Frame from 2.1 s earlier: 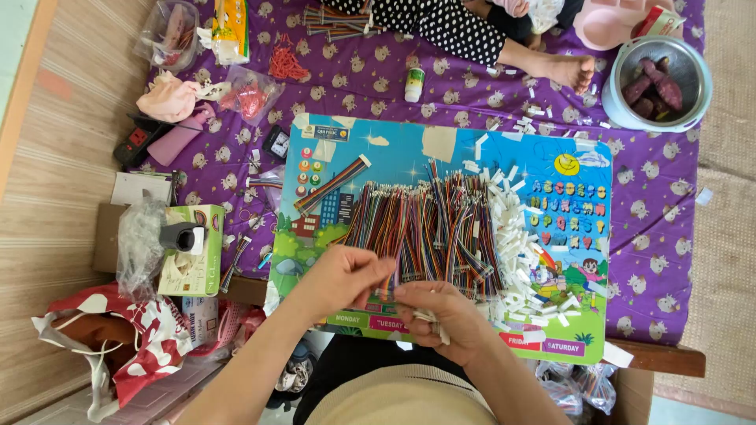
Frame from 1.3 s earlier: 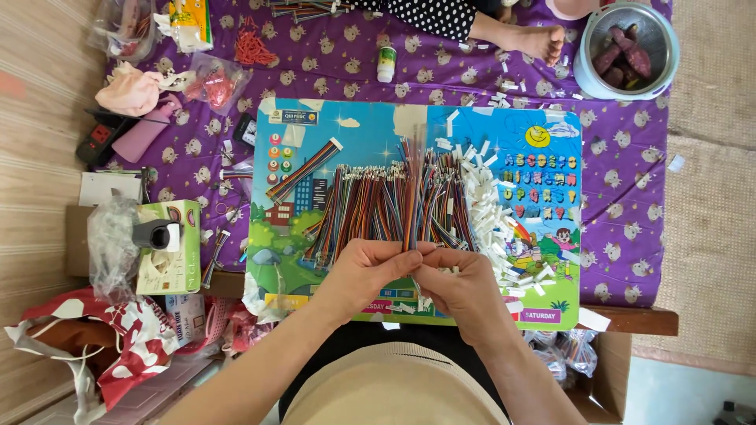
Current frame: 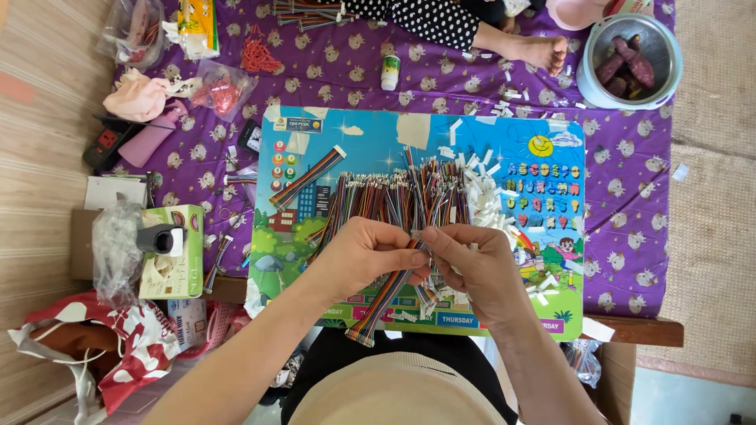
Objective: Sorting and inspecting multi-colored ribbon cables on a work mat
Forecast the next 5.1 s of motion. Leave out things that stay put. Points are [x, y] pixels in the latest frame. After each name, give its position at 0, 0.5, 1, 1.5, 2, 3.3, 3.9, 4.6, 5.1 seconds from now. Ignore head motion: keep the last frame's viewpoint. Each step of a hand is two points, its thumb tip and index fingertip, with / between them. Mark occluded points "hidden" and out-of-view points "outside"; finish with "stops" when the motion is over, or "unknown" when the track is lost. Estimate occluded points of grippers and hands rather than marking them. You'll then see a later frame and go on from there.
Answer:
multi-colored ribbon cable: [387, 290] [381, 294] [383, 266] [369, 298] [364, 287] [337, 284] [343, 283] [339, 293] [345, 289]
handful of white plastic connectors: [465, 253] [458, 266] [446, 268] [446, 279] [442, 280] [452, 282] [454, 276] [441, 271] [435, 279]
left hand: [424, 261]/[421, 268] [423, 262]/[422, 268] [407, 245]/[414, 254] [410, 282]/[418, 286] [406, 273]/[411, 279] [394, 289]/[396, 294] [397, 282]/[400, 291] [397, 285]/[399, 294] [389, 281]/[392, 300]
right hand: [428, 231]/[420, 243] [426, 235]/[416, 243] [440, 223]/[409, 217] [425, 254]/[411, 237] [419, 259]/[407, 236] [421, 282]/[411, 271] [418, 274]/[414, 268] [407, 280]/[406, 276] [403, 278]/[399, 269]

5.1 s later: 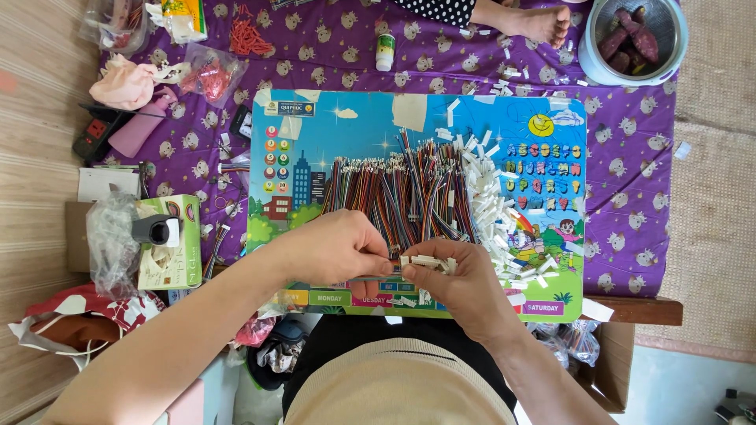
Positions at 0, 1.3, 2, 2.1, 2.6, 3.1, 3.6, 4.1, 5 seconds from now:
multi-colored ribbon cable: [343, 276] [307, 145] [296, 151] stops
multi-colored ribbon cable: hidden hidden hidden [353, 221] [404, 216] [384, 226] [391, 234] [410, 203] [389, 224]
handful of white plastic connectors: [435, 264] [444, 239] [404, 283] [397, 293] [427, 277] [438, 275] [441, 284] [451, 274] [448, 286]
left hand: [388, 267]/[391, 287] [334, 140]/[334, 149] [334, 255]/[334, 252] [344, 265]/[342, 263] [393, 261]/[408, 251] [394, 211]/[406, 217] [389, 185]/[405, 184] [419, 259]/[416, 265] [384, 178]/[396, 181]
right hand: [402, 264]/[398, 254] [432, 203]/[423, 212] [379, 252]/[367, 266] [368, 260]/[357, 276] [388, 274]/[386, 286] [398, 281]/[404, 295] [399, 297]/[396, 306] [402, 271]/[408, 289] [405, 291]/[418, 313]

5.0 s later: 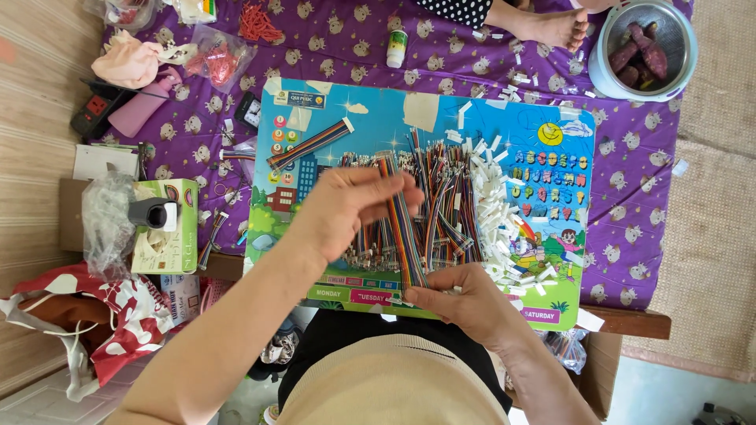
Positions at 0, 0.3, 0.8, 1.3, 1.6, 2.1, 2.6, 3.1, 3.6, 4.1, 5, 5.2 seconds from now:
multi-colored ribbon cable: [400, 224] [401, 253] [394, 274] [391, 274] [388, 277] [381, 263] [366, 266] [360, 268] [346, 265] [348, 272] [339, 255] [338, 257]
handful of white plastic connectors: [454, 290] hidden hidden hidden hidden hidden [457, 250] [449, 261] [453, 258] [452, 258] [465, 268] [466, 269]
left hand: [401, 178]/[412, 182] [431, 197]/[437, 209] [435, 244]/[439, 242] [432, 245]/[430, 246] [431, 246]/[427, 249] [419, 233]/[424, 236] [411, 243]/[422, 246] [413, 252]/[419, 256] [402, 257]/[406, 262] [408, 279]/[417, 280] [400, 261]/[404, 267] [399, 261]/[403, 267]
right hand: [410, 292]/[421, 315] [438, 245]/[435, 276] [443, 215]/[433, 221] [437, 216]/[424, 219] [435, 218]/[423, 221] [428, 211]/[418, 218] [445, 226]/[429, 211] [425, 231]/[419, 220] [417, 262]/[415, 249] [415, 258]/[412, 246] [429, 263]/[419, 246] [428, 263]/[418, 246]

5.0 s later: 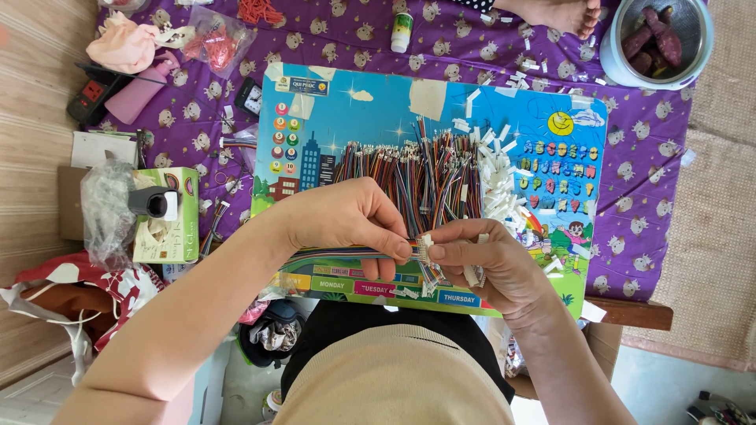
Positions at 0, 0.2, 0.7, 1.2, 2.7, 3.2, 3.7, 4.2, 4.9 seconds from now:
multi-colored ribbon cable: [347, 251] [347, 254] [346, 256] [362, 247] [301, 116] [295, 117] [295, 117] [295, 117] hidden
multi-colored ribbon cable: hidden hidden hidden hidden hidden hidden [371, 212] [363, 198] [365, 199]
handful of white plastic connectors: [475, 263] [475, 264] [473, 262] [462, 257] [465, 237] [430, 268] [424, 289] [418, 243] [430, 240]
left hand: [408, 256]/[412, 263] [407, 256]/[411, 262] [406, 254]/[411, 263] [402, 241]/[408, 257] [337, 136]/[337, 113] [359, 234]/[352, 247] [371, 254]/[359, 269] [373, 229]/[374, 236] [383, 228]/[376, 218]
right hand: [437, 257]/[427, 240] [436, 258]/[426, 240] [435, 255]/[426, 240] [422, 244]/[425, 233] [457, 193]/[439, 208] [397, 235]/[388, 251] [396, 258]/[390, 270] [397, 230]/[406, 220] [403, 228]/[399, 228]

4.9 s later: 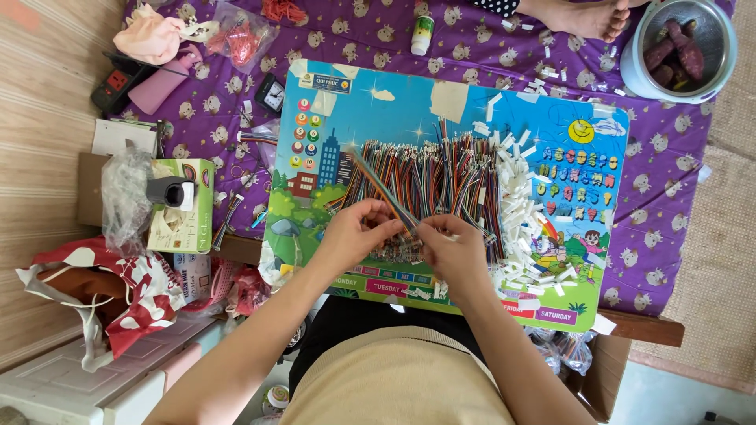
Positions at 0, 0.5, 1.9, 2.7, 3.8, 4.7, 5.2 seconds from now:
multi-colored ribbon cable: [385, 196] [414, 174] [405, 272] [398, 274] [387, 273] [376, 269] [375, 268]
handful of white plastic connectors: [448, 240] [456, 252] [484, 252] [477, 262] [466, 270] [457, 247] [452, 248]
left hand: [402, 225]/[394, 216] [429, 229]/[437, 223] [448, 234]/[447, 243] [434, 233]/[436, 236] [429, 237]/[431, 244] [422, 247]/[430, 251] [421, 251]/[424, 256]
right hand: [421, 227]/[417, 226] [421, 239]/[418, 247] [451, 203]/[441, 212] [452, 209]/[436, 227] [445, 212]/[431, 234] [441, 229]/[427, 200] [435, 227]/[425, 213]

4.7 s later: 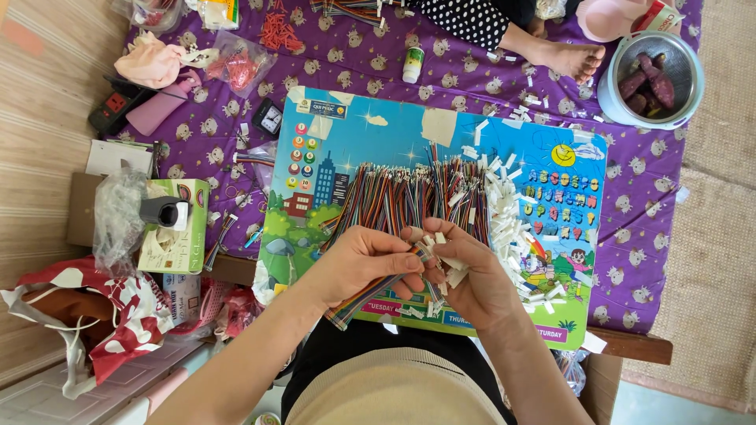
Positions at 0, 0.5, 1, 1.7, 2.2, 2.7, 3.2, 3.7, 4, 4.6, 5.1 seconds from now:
multi-colored ribbon cable: [373, 287] [371, 287] [374, 283] [357, 275] [357, 272] [357, 269] [356, 279] [363, 270] [366, 269] [377, 261] [364, 258]
handful of white plastic connectors: [450, 266] [446, 267] [453, 291] [467, 293] [465, 291] [463, 284] [457, 267] [453, 270] [453, 272] [447, 268] [440, 270]
left hand: [417, 266]/[424, 269] [416, 269]/[419, 275] [427, 269]/[430, 276] [412, 286]/[411, 290] [412, 286]/[408, 291] [414, 283]/[410, 289] [412, 276]/[412, 285] [400, 272]/[404, 288] [405, 273]/[403, 291] [408, 256]/[395, 274] [396, 259]/[395, 272]
right hand: [435, 248]/[421, 220] [429, 246]/[419, 233] [429, 269]/[414, 265] [439, 280]/[428, 263] [436, 283]/[427, 265] [434, 280]/[425, 265] [428, 268]/[425, 262] [423, 275]/[422, 268] [421, 275]/[421, 269] [421, 260]/[420, 255] [413, 259]/[412, 255]

